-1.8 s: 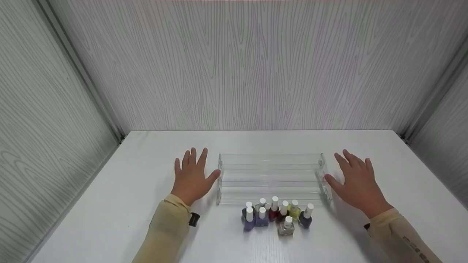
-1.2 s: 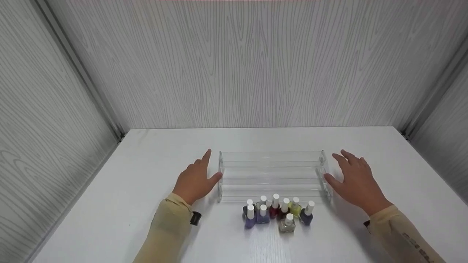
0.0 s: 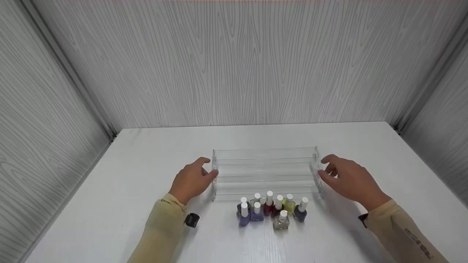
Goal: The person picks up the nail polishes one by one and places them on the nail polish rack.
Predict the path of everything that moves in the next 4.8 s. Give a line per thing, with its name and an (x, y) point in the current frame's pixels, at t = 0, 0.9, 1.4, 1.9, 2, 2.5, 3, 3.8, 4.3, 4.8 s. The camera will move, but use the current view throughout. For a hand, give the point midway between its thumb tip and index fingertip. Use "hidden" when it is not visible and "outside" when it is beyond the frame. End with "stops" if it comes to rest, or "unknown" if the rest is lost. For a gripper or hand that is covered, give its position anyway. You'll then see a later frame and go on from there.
dark blue nail polish bottle: (301, 211) (301, 211) (301, 211) (301, 210) (300, 210) (301, 209) (301, 207) (301, 205) (300, 204) (305, 193)
right hand: (316, 166) (307, 199) (303, 207) (299, 209) (299, 209) (299, 208) (298, 207) (298, 203) (299, 202) (302, 193)

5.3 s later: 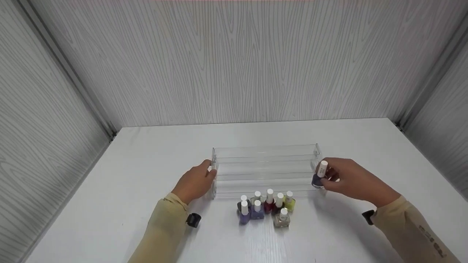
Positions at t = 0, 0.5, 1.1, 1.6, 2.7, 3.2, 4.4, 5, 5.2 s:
dark blue nail polish bottle: (320, 176) (320, 174) (320, 177) (318, 179) (311, 183) stops
right hand: (317, 177) (318, 176) (318, 177) (316, 179) (310, 183) (310, 182) (310, 175) (309, 164) (307, 164)

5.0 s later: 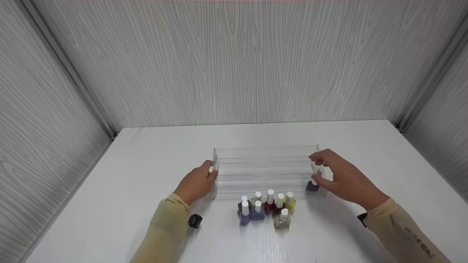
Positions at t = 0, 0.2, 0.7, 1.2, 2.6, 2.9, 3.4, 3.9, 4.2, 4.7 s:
right hand: (309, 164) (308, 165) (301, 170) (299, 177) (296, 188) (294, 193) (292, 194) (291, 196) (288, 197) (287, 199)

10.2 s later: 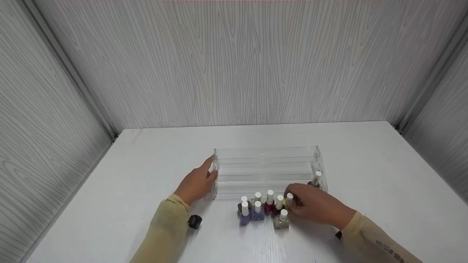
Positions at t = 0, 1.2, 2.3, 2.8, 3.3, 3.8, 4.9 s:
yellow nail polish bottle: (288, 202) (288, 200) (286, 190) (290, 186) (296, 179) (308, 166) (318, 159)
right hand: (287, 200) (287, 199) (285, 190) (289, 185) (295, 178) (306, 167) (316, 157)

